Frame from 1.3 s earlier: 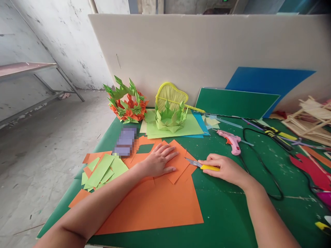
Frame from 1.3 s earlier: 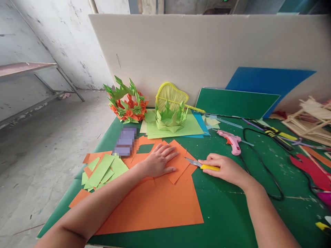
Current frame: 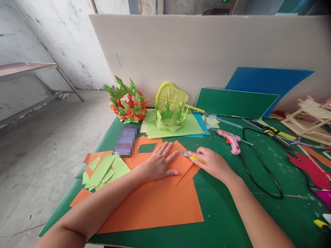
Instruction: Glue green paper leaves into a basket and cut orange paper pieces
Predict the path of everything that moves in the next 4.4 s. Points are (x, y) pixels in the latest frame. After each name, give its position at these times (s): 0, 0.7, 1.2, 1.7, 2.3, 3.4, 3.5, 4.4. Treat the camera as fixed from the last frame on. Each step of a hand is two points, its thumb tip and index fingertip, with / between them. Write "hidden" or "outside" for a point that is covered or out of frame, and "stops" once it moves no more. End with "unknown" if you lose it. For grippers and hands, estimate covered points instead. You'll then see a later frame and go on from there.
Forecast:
yellow utility knife: (194, 158) (189, 155) (184, 151) (203, 150) stops
orange paper square: hidden hidden (180, 165) (179, 162) (178, 163) (167, 160) stops
green paper leaf basket: (171, 118) (171, 118) (171, 118) (171, 118) (171, 118) (171, 118) (171, 118) (167, 108)
stack of green and colored paper sheets: (186, 127) (186, 127) (186, 127) (186, 127) (186, 127) (187, 122) (187, 121) (180, 112)
right hand: (194, 159)/(189, 154) (189, 156)/(186, 150) (185, 152)/(184, 146) (200, 150)/(198, 143) (186, 161)/(184, 144) (194, 130)/(192, 121) (194, 126)/(192, 126) (190, 121)/(192, 118)

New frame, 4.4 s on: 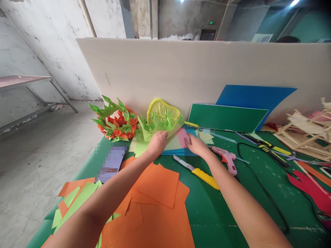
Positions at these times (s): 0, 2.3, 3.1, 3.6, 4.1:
left hand: (165, 135)/(167, 140) (164, 137)/(164, 137) (165, 138)/(165, 136) stops

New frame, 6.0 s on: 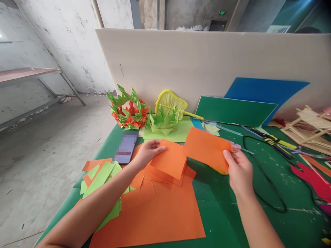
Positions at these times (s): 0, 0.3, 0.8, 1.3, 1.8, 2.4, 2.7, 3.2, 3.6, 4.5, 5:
orange paper rectangle: (170, 159) (169, 162) (168, 199) (170, 206) stops
orange paper rectangle: (207, 149) (206, 150) (203, 166) (191, 166) (177, 153) (179, 157) (178, 161) (184, 171) (180, 165) (176, 173) (177, 172)
left hand: (167, 147)/(163, 145) (166, 147)/(164, 148) (170, 188)/(176, 178) (171, 157)/(171, 150) (166, 143)/(159, 140) (166, 146)/(165, 145) (165, 147)/(165, 147) (174, 157)/(173, 150) (174, 153)/(173, 158) (175, 162)/(172, 155) (175, 161)/(169, 159)
right hand: (223, 151)/(222, 148) (225, 152)/(221, 150) (218, 153)/(217, 152) (207, 154)/(206, 154) (197, 154)/(199, 159) (197, 154)/(200, 161) (194, 161)/(203, 170) (190, 160)/(188, 155) (190, 161)/(184, 149) (177, 156)/(177, 161) (179, 158)/(181, 162)

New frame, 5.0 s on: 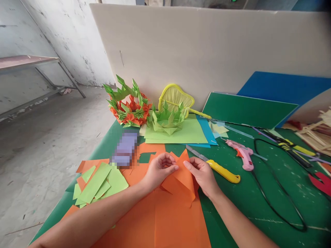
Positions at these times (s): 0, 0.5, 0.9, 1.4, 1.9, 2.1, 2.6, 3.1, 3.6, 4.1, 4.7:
orange paper rectangle: (182, 180) (182, 180) (182, 181) (182, 182) (177, 186) (177, 186) (174, 184) (176, 187) (179, 189) (180, 184) (182, 187)
left hand: (180, 167)/(173, 163) (180, 167)/(176, 164) (179, 166)/(177, 164) (177, 167)/(179, 167) (172, 166)/(176, 170) (174, 167)/(176, 173) (166, 181)/(164, 179) (147, 199)/(151, 201) (160, 198)/(166, 188) (167, 182)/(169, 181) (169, 180)/(173, 176)
right hand: (185, 163)/(187, 167) (185, 164)/(188, 169) (185, 164)/(189, 169) (185, 163)/(187, 166) (179, 172)/(172, 170) (179, 173)/(171, 171) (178, 173)/(172, 170) (178, 174)/(171, 170) (177, 174)/(171, 170) (181, 168)/(174, 162) (181, 168)/(174, 156)

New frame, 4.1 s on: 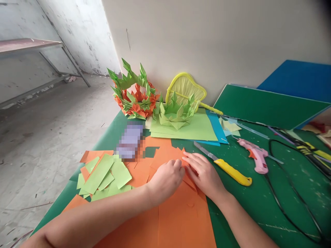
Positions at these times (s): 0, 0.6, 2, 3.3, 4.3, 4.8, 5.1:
orange paper rectangle: (186, 182) (188, 185) (188, 185) (183, 180) (191, 186) stops
left hand: (172, 178)/(174, 178) (174, 176)/(178, 173) (181, 171)/(190, 166) (180, 165)/(186, 169) (199, 169)/(190, 174) (203, 177)/(193, 178) (199, 173)/(195, 179)
right hand: (188, 166)/(180, 159) (188, 165)/(181, 153) (200, 184)/(200, 193) (193, 191)/(186, 186) (200, 175)/(198, 174) (203, 178)/(203, 183) (202, 176)/(199, 178)

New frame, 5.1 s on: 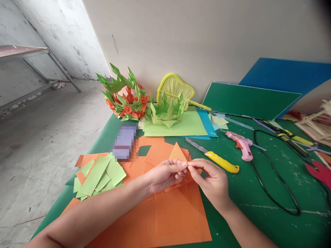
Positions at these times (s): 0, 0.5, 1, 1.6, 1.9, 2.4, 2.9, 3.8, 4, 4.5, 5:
orange paper rectangle: (180, 178) (180, 178) (180, 178) (180, 178) (180, 178) (180, 178) (180, 178) (180, 178) (177, 172) (174, 172) (171, 163)
left hand: (188, 165)/(185, 170) (192, 166)/(183, 168) (191, 175)/(187, 179) (185, 163)/(192, 162) (187, 170)/(194, 158) (190, 187)/(201, 160) (191, 187)/(202, 163) (172, 149)/(173, 153) (174, 157)/(178, 156) (173, 160)/(178, 156) (171, 163)/(177, 159)
right hand: (191, 167)/(189, 169) (193, 169)/(191, 173) (200, 164)/(201, 167) (198, 163)/(194, 161) (198, 162)/(193, 159) (197, 163)/(198, 167) (202, 162)/(204, 166) (316, 179)/(257, 174) (205, 196)/(193, 179) (186, 181)/(179, 176) (181, 167)/(182, 170)

